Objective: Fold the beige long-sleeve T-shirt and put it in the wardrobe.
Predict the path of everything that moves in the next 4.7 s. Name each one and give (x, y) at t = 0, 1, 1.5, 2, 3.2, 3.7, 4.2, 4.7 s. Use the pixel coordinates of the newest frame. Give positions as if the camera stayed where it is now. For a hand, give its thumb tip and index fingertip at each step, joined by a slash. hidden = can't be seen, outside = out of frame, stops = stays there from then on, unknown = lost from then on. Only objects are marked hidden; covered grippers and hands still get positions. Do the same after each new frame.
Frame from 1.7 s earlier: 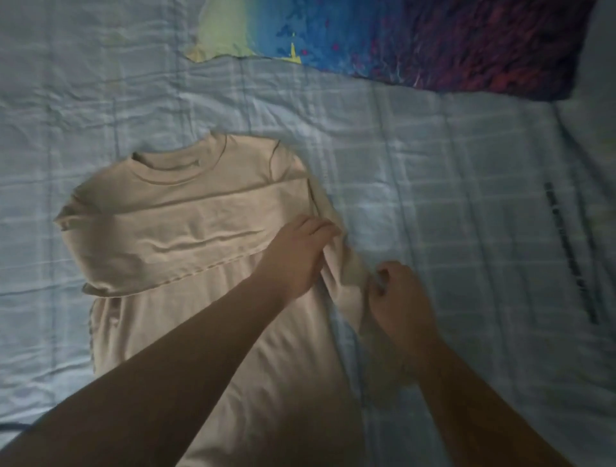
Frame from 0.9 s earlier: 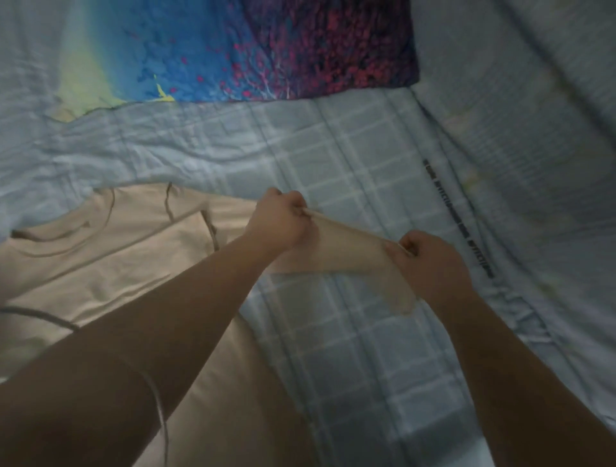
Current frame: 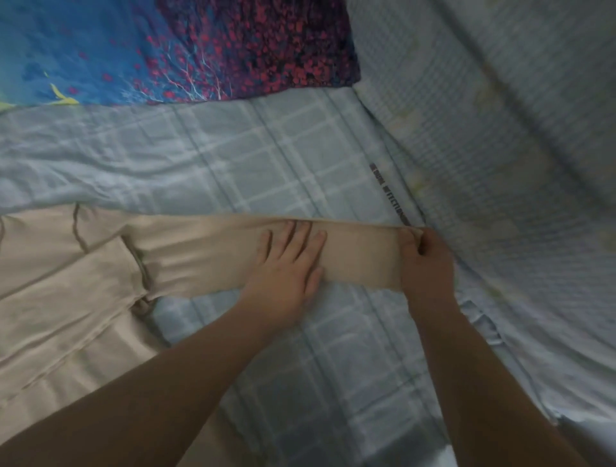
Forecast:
beige long-sleeve T-shirt: (82, 337) outside outside outside outside outside outside outside
left hand: (320, 267)/(318, 233) (47, 310)/(44, 305) (105, 312)/(106, 302) (124, 274)/(152, 281) outside outside outside outside
right hand: (403, 232)/(403, 244) (141, 284)/(143, 259) (183, 283)/(189, 273) (175, 277)/(175, 274) outside outside outside/(178, 448) outside

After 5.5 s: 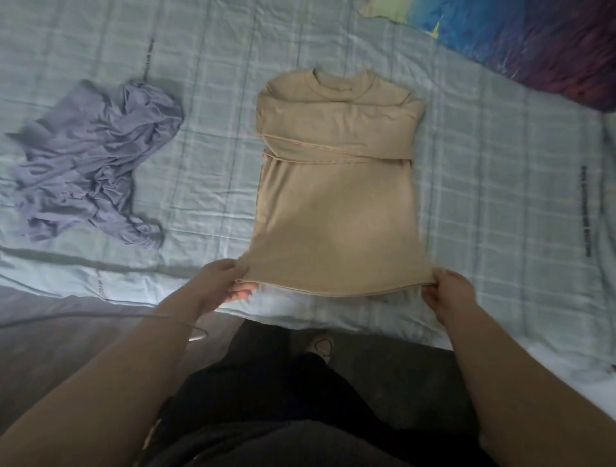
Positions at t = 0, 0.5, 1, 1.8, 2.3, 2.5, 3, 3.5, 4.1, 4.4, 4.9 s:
beige long-sleeve T-shirt: (337, 183) (333, 132) (337, 127) (338, 124) (339, 123) (339, 123) (334, 117) (334, 114) (294, 109) (289, 114) (289, 116)
left hand: (247, 265)/(252, 268) (241, 126)/(247, 128) (252, 65)/(260, 66) (294, 93)/(288, 76) (294, 145)/(292, 123) (297, 142)/(291, 122) (437, 104)/(414, 92) (412, 96)/(415, 76) (259, 82)/(267, 62) (246, 96)/(246, 75) (279, 156)/(278, 131)
right hand: (434, 273)/(430, 271) (446, 142)/(442, 139) (422, 81)/(423, 85) (386, 96)/(393, 80) (391, 142)/(400, 126) (396, 139)/(402, 125) (405, 151)/(413, 153) (404, 148)/(408, 146) (258, 148)/(258, 127) (257, 150)/(254, 140) (295, 157)/(301, 129)

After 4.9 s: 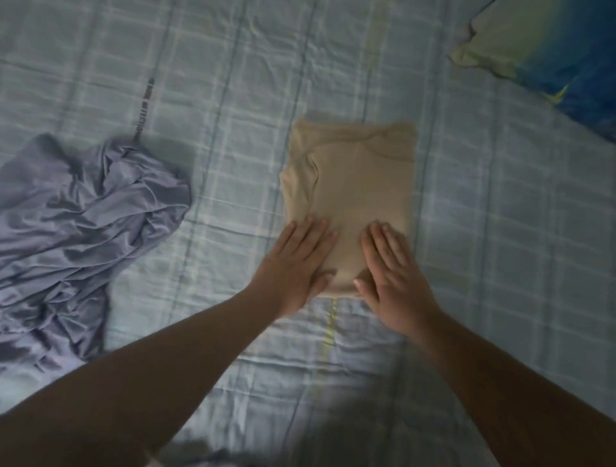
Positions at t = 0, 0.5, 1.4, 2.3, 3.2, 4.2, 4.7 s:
beige long-sleeve T-shirt: (348, 207) (351, 211) (368, 268) (354, 267) (384, 325) hidden hidden
left hand: (332, 274)/(332, 232) (313, 282)/(337, 235) (330, 225)/(336, 242) (311, 248)/(289, 249) (328, 307)/(326, 304) unknown
right hand: (356, 275)/(368, 233) (383, 289)/(368, 245) (415, 252)/(418, 255) (408, 258)/(412, 281) (480, 319)/(447, 302) unknown

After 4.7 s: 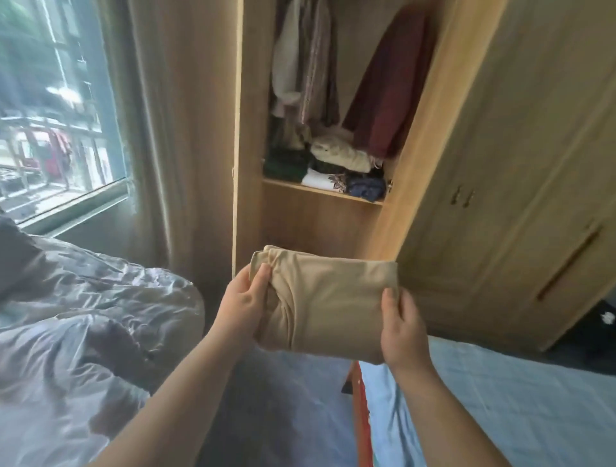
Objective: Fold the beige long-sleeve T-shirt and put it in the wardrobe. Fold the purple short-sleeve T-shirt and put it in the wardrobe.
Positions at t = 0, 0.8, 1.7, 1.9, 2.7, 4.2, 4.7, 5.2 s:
beige long-sleeve T-shirt: (325, 303) (365, 210) (325, 165) (327, 164) (328, 173) (329, 159) hidden hidden
left hand: (268, 264)/(279, 271) (332, 193)/(335, 197) (307, 158)/(310, 161) (309, 158)/(312, 162) (310, 167)/(305, 169) (357, 188)/(361, 185) (418, 243)/(431, 241) (508, 383)/(525, 383)
right hand: (389, 288)/(376, 297) (391, 207)/(385, 213) (345, 170)/(342, 174) (346, 166)/(343, 169) (342, 170)/(342, 178) (365, 195)/(374, 195) (424, 253)/(445, 255) (518, 427)/(558, 447)

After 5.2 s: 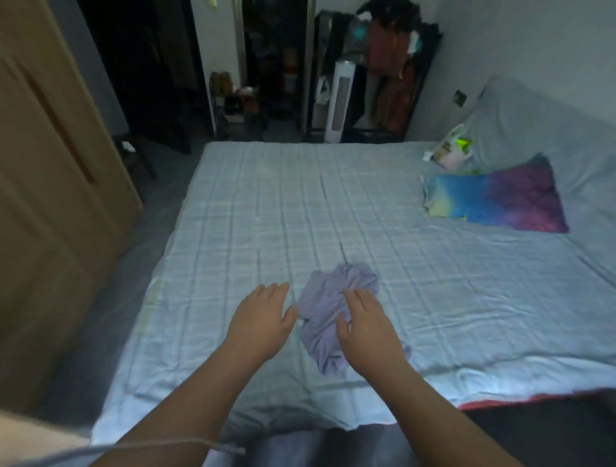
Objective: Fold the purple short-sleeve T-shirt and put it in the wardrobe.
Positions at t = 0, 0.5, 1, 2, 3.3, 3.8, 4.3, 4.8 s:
purple short-sleeve polo shirt: (332, 310) (332, 310) (345, 301) (365, 233) (405, 191) (450, 220) (502, 266) (515, 279)
left hand: (293, 304)/(284, 282) (311, 284)/(308, 276) (301, 316)/(298, 314) (344, 223)/(335, 194) (362, 138)/(369, 140) (390, 169)/(401, 141) (411, 132)/(426, 130) (407, 124)/(412, 129)
right hand: (340, 316)/(349, 289) (348, 285)/(350, 273) (311, 317)/(316, 319) (372, 200)/(356, 189) (453, 97)/(446, 101) (510, 117)/(511, 127) (564, 144)/(549, 145) (566, 163)/(568, 170)

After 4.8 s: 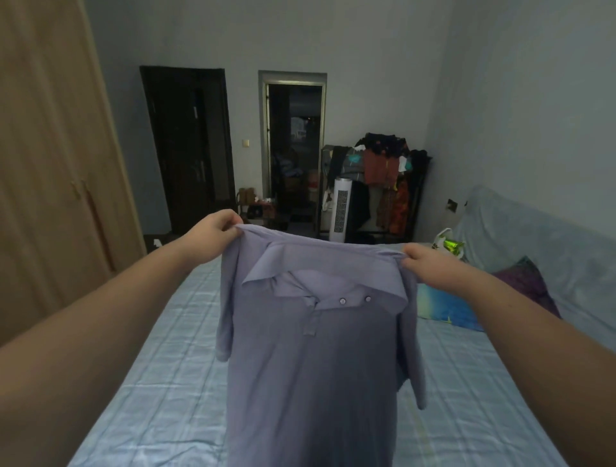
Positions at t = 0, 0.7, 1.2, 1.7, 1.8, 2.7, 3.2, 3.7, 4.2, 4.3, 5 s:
purple short-sleeve polo shirt: (316, 366) (308, 399) (274, 406) (253, 381) (256, 372) (271, 391) (273, 410) (273, 410) (273, 410) (274, 410) (268, 408)
left hand: (241, 228)/(244, 231) (214, 274)/(204, 283) (192, 308)/(190, 314) (218, 316)/(218, 316) (225, 310)/(225, 310) (241, 336)/(242, 334) (267, 366)/(267, 354) (258, 357)/(261, 351) (194, 373)/(193, 363) (203, 367)/(204, 362) (187, 371)/(178, 373)
right hand: (401, 260)/(401, 267) (402, 285)/(402, 283) (351, 311)/(352, 311) (325, 309)/(324, 311) (323, 306)/(323, 311) (316, 341)/(315, 337) (291, 364)/(295, 353) (287, 357)/(292, 349) (220, 382)/(223, 368) (217, 382)/(221, 367) (204, 381)/(214, 368)

